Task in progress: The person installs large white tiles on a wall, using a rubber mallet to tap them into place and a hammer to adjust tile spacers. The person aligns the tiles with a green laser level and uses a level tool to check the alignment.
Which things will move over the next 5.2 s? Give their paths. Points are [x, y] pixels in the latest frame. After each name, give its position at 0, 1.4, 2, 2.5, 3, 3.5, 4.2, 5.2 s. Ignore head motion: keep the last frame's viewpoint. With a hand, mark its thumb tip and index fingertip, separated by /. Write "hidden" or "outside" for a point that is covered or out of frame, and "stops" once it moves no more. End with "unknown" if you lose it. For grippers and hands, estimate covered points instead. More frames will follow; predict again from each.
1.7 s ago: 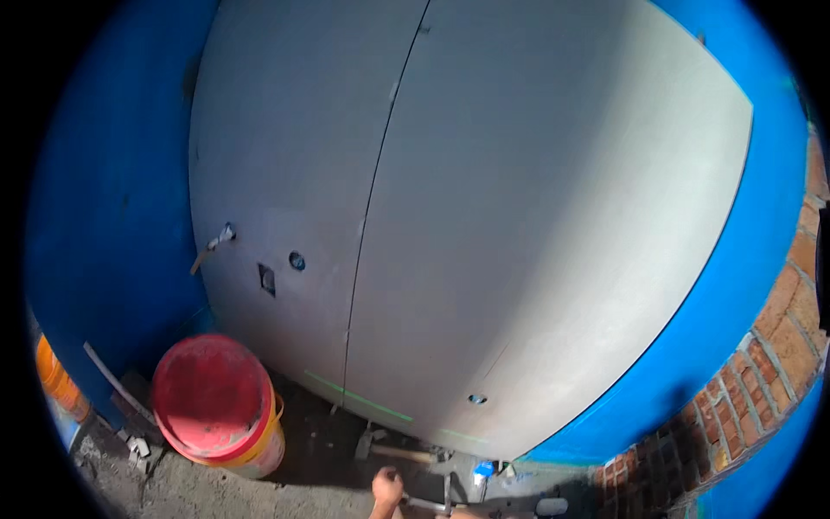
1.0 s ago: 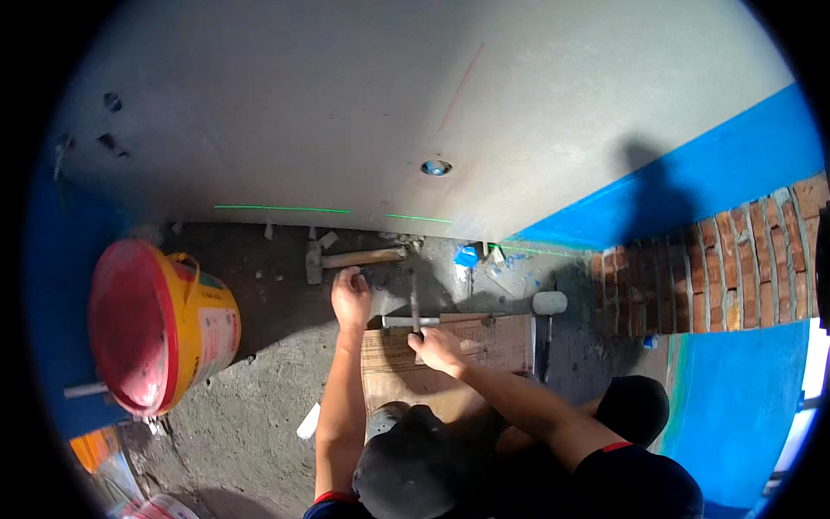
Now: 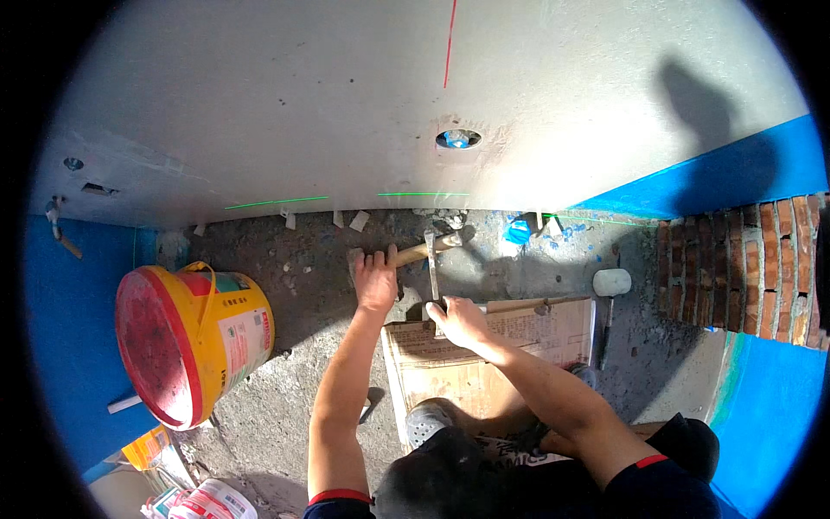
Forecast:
wooden-handled hammer: [399, 257] [345, 292] [370, 260] [366, 271] [368, 275] [374, 275] [409, 243] [402, 244]
flat metal chisel: [433, 275] [447, 278] [455, 284] [447, 268] [440, 295] [469, 266] [459, 267] [445, 245]
left hand: [387, 267]/[390, 246] [333, 313]/[334, 286] [358, 283]/[356, 256] [355, 298]/[353, 271] [357, 299]/[356, 271] [363, 299]/[363, 271] [398, 254]/[405, 230] [458, 270]/[443, 269]
right hand: [428, 304]/[445, 312] [447, 304]/[457, 324] [446, 307]/[448, 328] [439, 293]/[438, 319] [429, 321]/[428, 340] [458, 290]/[458, 308] [456, 293]/[464, 313] [544, 241]/[556, 238]

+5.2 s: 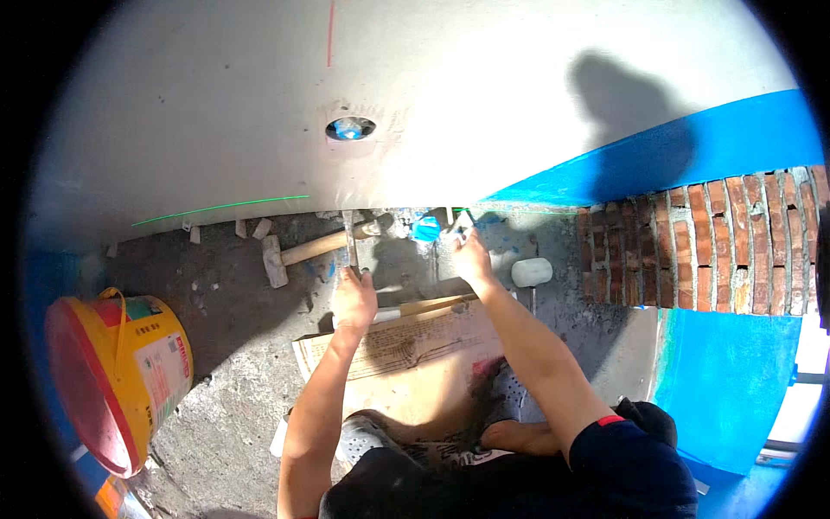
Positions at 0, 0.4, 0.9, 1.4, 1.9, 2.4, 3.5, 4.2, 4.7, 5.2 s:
flat metal chisel: [351, 248] [349, 249] [351, 246] [349, 247] [350, 246] [351, 246] [343, 270] stops
left hand: [366, 273]/[351, 273] [362, 276]/[347, 277] [362, 277]/[346, 276] [361, 279]/[345, 277] [362, 278]/[346, 277] [362, 279]/[346, 276] [236, 247]/[235, 239] [215, 229]/[214, 224] [210, 237]/[210, 229] [257, 225]/[247, 223]
right hand: [455, 236]/[468, 232] [442, 221]/[451, 228] [443, 222]/[450, 227] [442, 223]/[447, 229] [444, 223]/[449, 229] [445, 222]/[450, 229] [461, 242]/[458, 227] [479, 252]/[469, 242] [448, 276]/[446, 256] [412, 289]/[414, 283]

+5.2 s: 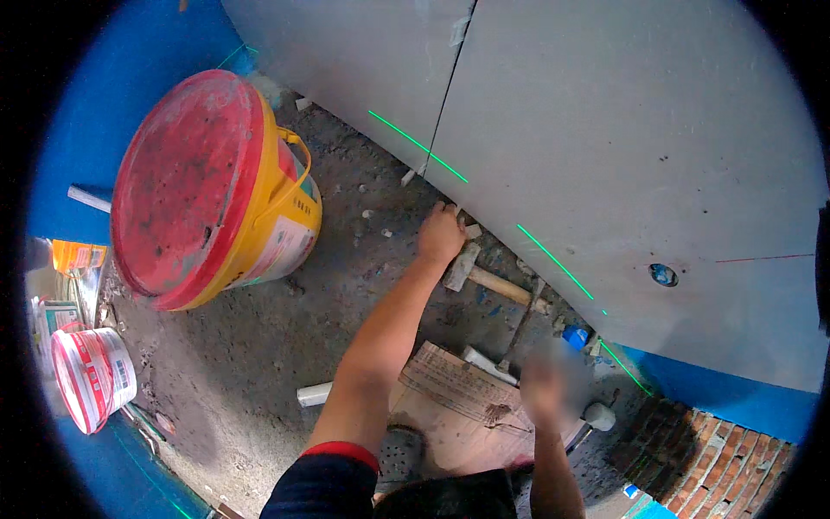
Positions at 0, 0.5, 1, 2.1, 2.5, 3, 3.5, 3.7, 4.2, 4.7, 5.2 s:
left hand: [461, 221]/[452, 211] [457, 218]/[456, 209] [445, 209]/[440, 202] [415, 195]/[413, 205] [422, 1]/[416, 20] unknown
right hand: [531, 370]/[535, 367] [532, 368]/[531, 375] [529, 372]/[530, 379] [513, 377]/[517, 382] [630, 409]/[626, 402] unknown

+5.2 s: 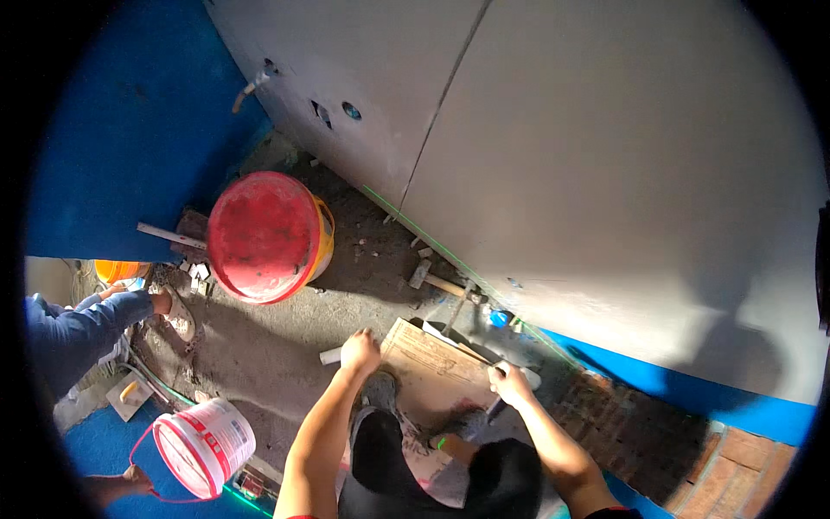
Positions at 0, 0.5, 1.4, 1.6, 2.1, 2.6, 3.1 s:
left hand: [375, 343]/[370, 335] [407, 254]/[401, 245] [417, 238]/[415, 233] stops
right hand: [491, 370]/[494, 374] [442, 316]/[451, 319] [449, 316]/[449, 321] stops

